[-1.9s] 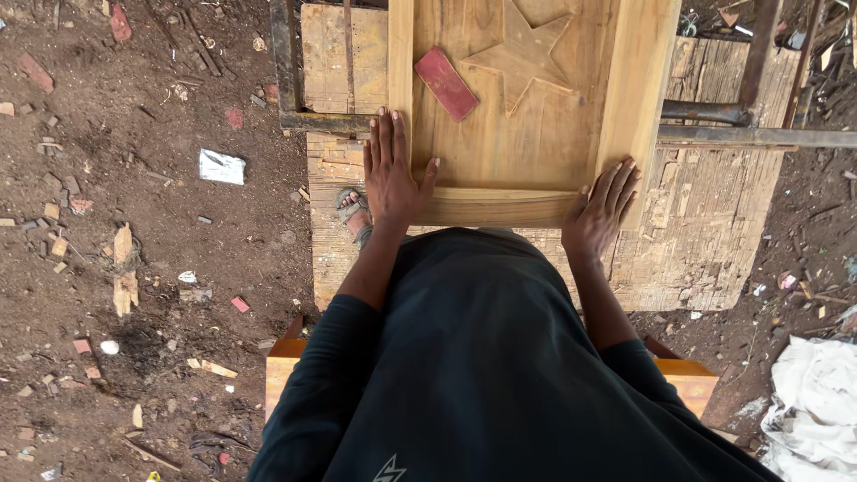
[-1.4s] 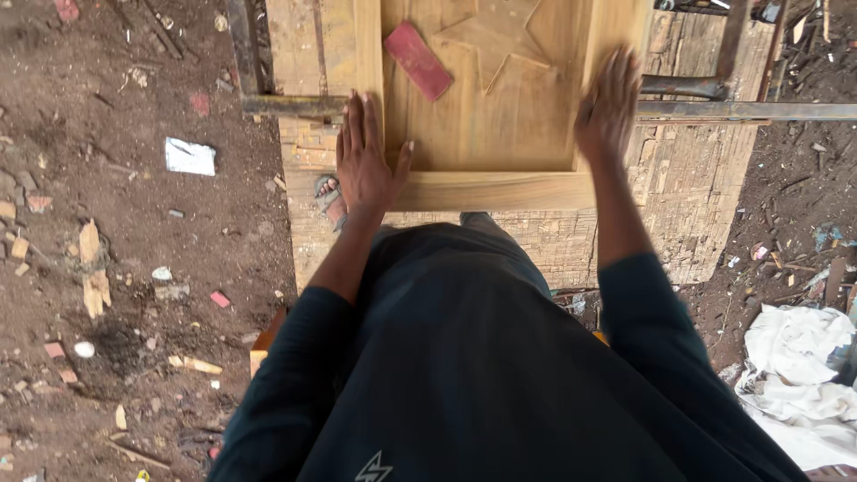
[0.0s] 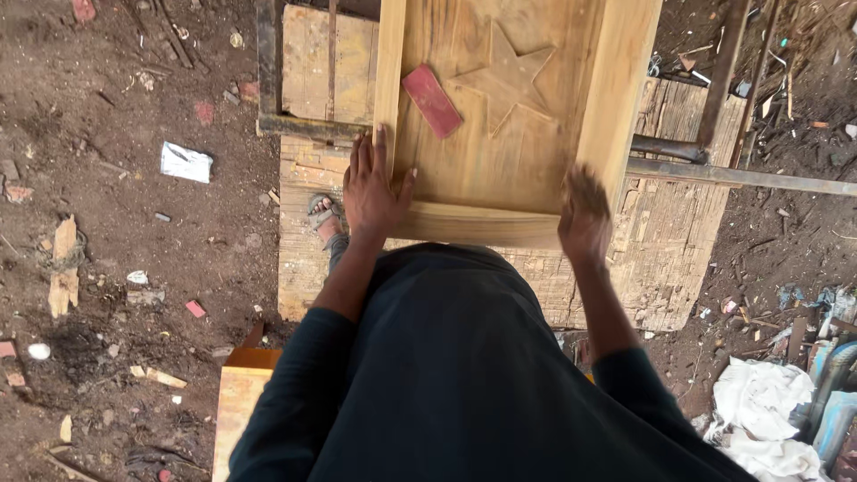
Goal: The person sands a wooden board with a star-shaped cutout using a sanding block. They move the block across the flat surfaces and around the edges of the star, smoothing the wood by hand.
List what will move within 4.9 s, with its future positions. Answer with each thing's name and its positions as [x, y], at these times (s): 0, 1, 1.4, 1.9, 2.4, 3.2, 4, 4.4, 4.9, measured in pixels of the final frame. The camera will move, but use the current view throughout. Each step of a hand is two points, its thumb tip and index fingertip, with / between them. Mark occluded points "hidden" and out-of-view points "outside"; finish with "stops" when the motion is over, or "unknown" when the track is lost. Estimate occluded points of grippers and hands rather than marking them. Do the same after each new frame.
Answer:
small folded reddish-brown sandpaper: hidden [504, 91] [497, 83] [501, 85] [497, 114] hidden [552, 37] [536, 64] [507, 77]
right hand: [570, 189]/[571, 168] [482, 114]/[489, 77] [478, 102]/[485, 66] [485, 110]/[491, 73] [486, 94]/[497, 56] [515, 74]/[534, 37] [525, 63]/[547, 29] [511, 93]/[530, 56] [490, 105]/[496, 71]

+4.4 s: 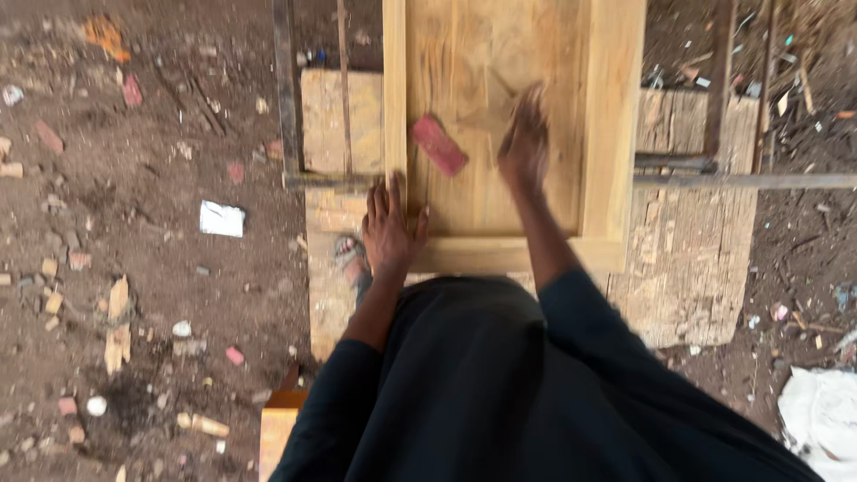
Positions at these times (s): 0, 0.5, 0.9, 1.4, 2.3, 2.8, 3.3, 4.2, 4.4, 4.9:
small folded reddish-brown sandpaper: [530, 100] [505, 114] [499, 138] [503, 134] [466, 131] [488, 144] [509, 142] [505, 91] [497, 130] [494, 125]
right hand: [510, 128]/[524, 95] [491, 141]/[494, 110] [494, 157]/[497, 123] [491, 160]/[490, 128] [451, 148]/[454, 119] [485, 167]/[480, 140] [499, 172]/[503, 134] [493, 127]/[495, 87] [485, 157]/[488, 119] [484, 153]/[487, 117]

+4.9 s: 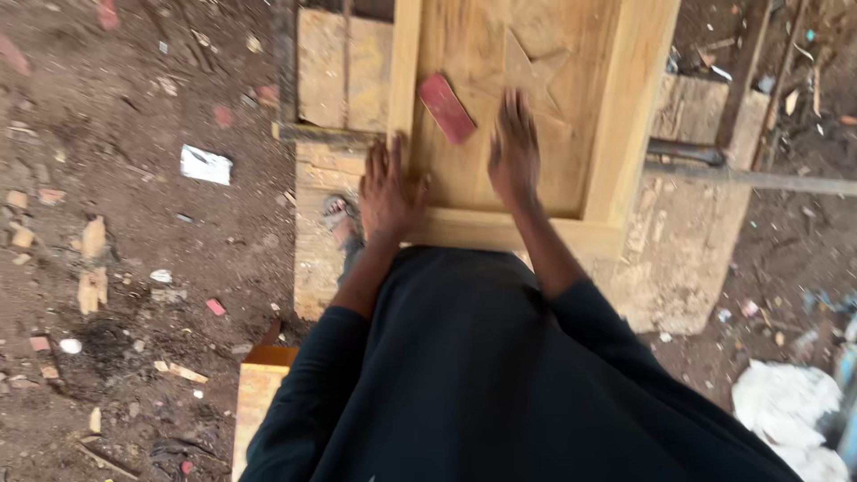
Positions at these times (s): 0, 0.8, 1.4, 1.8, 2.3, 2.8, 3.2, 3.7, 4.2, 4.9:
small folded reddish-brown sandpaper: [513, 100] [523, 62] [518, 33] [518, 49] [525, 90] [519, 93] [511, 129] [506, 105] [514, 77] [516, 126]
right hand: [498, 130]/[507, 91] [505, 95]/[512, 56] [506, 75]/[509, 38] [511, 87]/[510, 45] [506, 120]/[516, 81] [496, 126]/[502, 91] [495, 155]/[502, 118] [491, 135]/[498, 97] [498, 113]/[505, 71] [496, 151]/[504, 112]

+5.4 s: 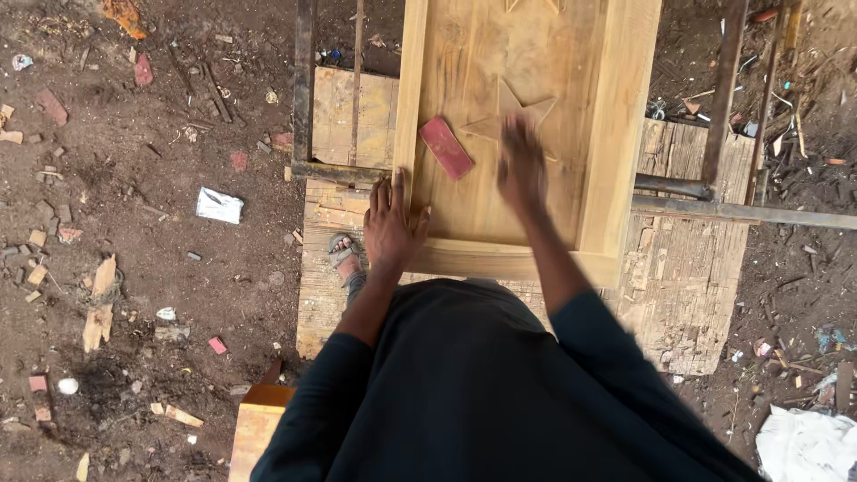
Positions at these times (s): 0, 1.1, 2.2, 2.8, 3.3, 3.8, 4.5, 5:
small folded reddish-brown sandpaper: [516, 125] [526, 126] [519, 166] [528, 159] [533, 164] [535, 162] [540, 157] [570, 164]
right hand: [504, 161]/[504, 122] [507, 157]/[510, 127] [510, 178]/[517, 151] [537, 176]/[539, 151] [532, 175]/[539, 142] [532, 178]/[537, 146] [534, 171]/[535, 148] [563, 174]/[569, 150]

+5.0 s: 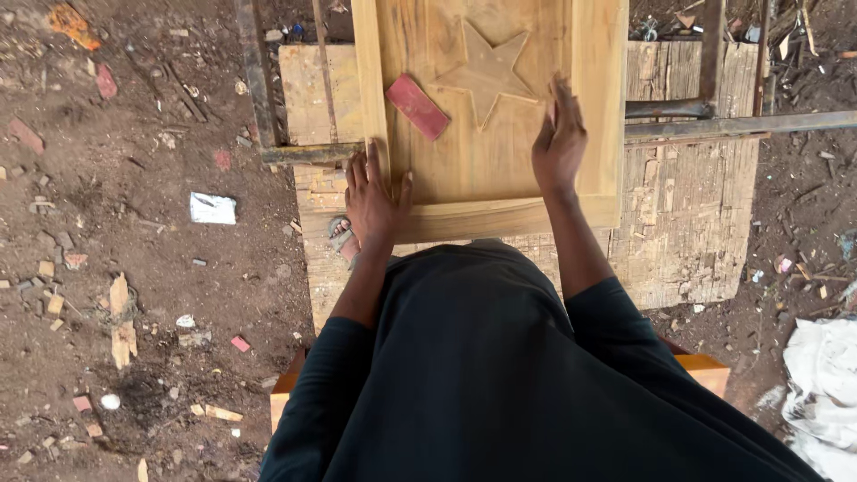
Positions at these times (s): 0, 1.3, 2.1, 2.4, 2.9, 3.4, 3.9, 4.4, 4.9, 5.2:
small folded reddish-brown sandpaper: [554, 104] [530, 116] [500, 115] [496, 118] [496, 113] [492, 122] [486, 132] [495, 109] [483, 138] [490, 115]
right hand: [548, 117]/[550, 89] [526, 129]/[527, 99] [482, 135]/[505, 104] [484, 136]/[505, 104] [483, 138]/[505, 106] [480, 149]/[500, 116] [481, 144]/[500, 110] [481, 147]/[502, 115] stops

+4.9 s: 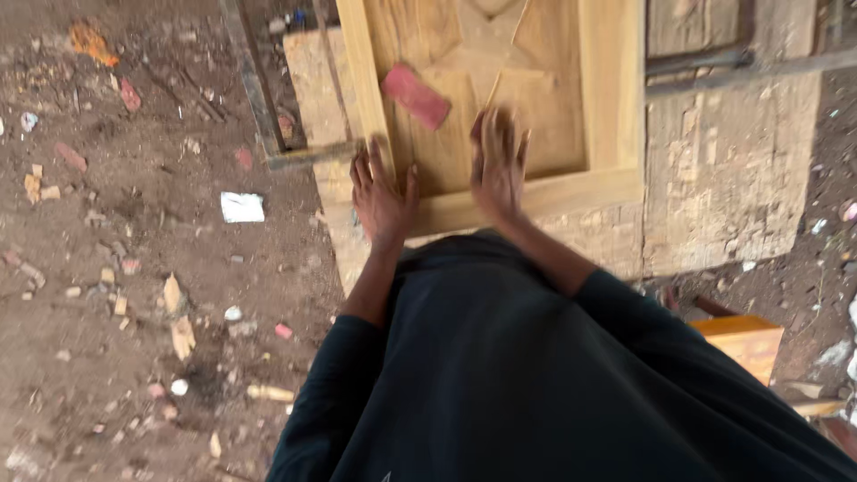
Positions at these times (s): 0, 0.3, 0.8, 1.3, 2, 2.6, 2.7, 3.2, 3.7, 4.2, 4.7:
small folded reddish-brown sandpaper: [483, 126] [489, 100] [481, 134] [476, 142] [487, 121] [491, 108] [487, 118] [488, 120] [496, 100] [493, 128] [497, 106]
right hand: [480, 135]/[498, 96] [477, 138]/[501, 99] [465, 147]/[496, 99] [464, 165]/[491, 120] [474, 149]/[495, 113] [479, 141]/[502, 106] [476, 146]/[499, 109] [483, 137]/[498, 96] [482, 145]/[502, 104] stops

